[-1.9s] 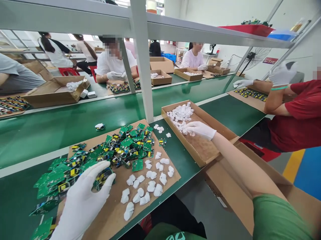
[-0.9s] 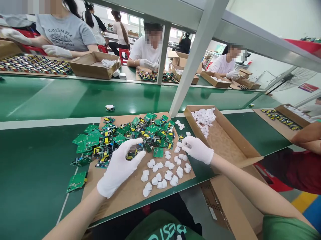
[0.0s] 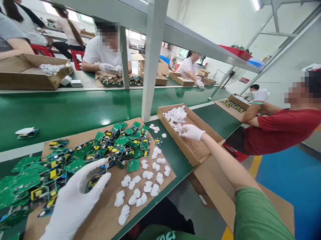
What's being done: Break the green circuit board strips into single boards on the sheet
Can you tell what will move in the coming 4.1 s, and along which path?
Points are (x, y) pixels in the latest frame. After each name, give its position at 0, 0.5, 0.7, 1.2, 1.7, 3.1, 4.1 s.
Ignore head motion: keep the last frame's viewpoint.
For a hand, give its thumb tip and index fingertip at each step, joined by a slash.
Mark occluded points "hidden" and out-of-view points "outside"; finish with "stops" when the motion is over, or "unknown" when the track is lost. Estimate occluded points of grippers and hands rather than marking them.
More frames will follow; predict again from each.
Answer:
small green circuit board with yellow transformer: (95, 179) (95, 179) (94, 179) (97, 177) (92, 176) (88, 138) (92, 130)
left hand: (110, 172)/(106, 161) (108, 172)/(104, 161) (107, 173)/(104, 162) (108, 172)/(105, 162) (105, 172)/(103, 162) (77, 119)/(94, 113) (81, 125)/(100, 115)
right hand: (184, 135)/(182, 133) (182, 133)/(182, 133) (183, 136)/(177, 134) (185, 142)/(182, 142) (173, 126)/(165, 122) (116, 138)/(121, 134) (126, 135)/(111, 118)

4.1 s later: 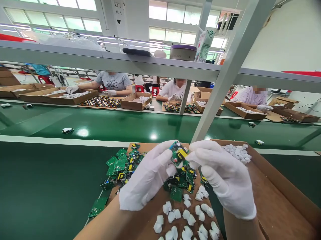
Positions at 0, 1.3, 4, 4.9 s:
small green circuit board with yellow transformer: (179, 154) (171, 170) (172, 189) (182, 188)
left hand: (173, 148)/(180, 142) (187, 170)/(190, 167) (195, 212)/(196, 208) (189, 183)/(196, 205)
right hand: (201, 168)/(198, 153) (178, 183)/(179, 168) (183, 181)/(176, 180) (183, 203)/(182, 174)

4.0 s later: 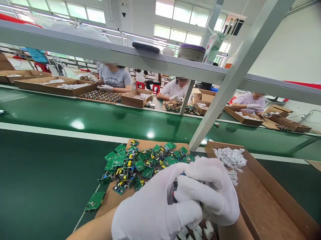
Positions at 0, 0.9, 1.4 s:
small green circuit board with yellow transformer: (177, 187) (187, 186) (187, 188)
left hand: (200, 209)/(202, 206) (196, 181)/(200, 203) (189, 167)/(186, 193)
right hand: (186, 180)/(181, 178) (187, 201)/(189, 172) unknown

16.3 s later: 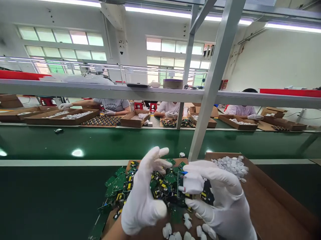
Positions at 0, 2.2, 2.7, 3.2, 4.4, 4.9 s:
small green circuit board with yellow transformer: (183, 183) (172, 203) (169, 205) (175, 222) (170, 204) (171, 205)
white plastic insulating cover: (193, 183) (183, 207) (180, 209) (183, 215) (180, 207) (182, 210)
left hand: (170, 202)/(166, 156) (192, 208)/(202, 232) (195, 224)/(208, 227) (186, 210)/(195, 229) (194, 218)/(203, 223) (193, 211)/(204, 230)
right hand: (189, 195)/(199, 176) (190, 216)/(187, 196) (179, 229)/(173, 196) (190, 211)/(186, 196) (185, 228)/(177, 195) (191, 211)/(180, 193)

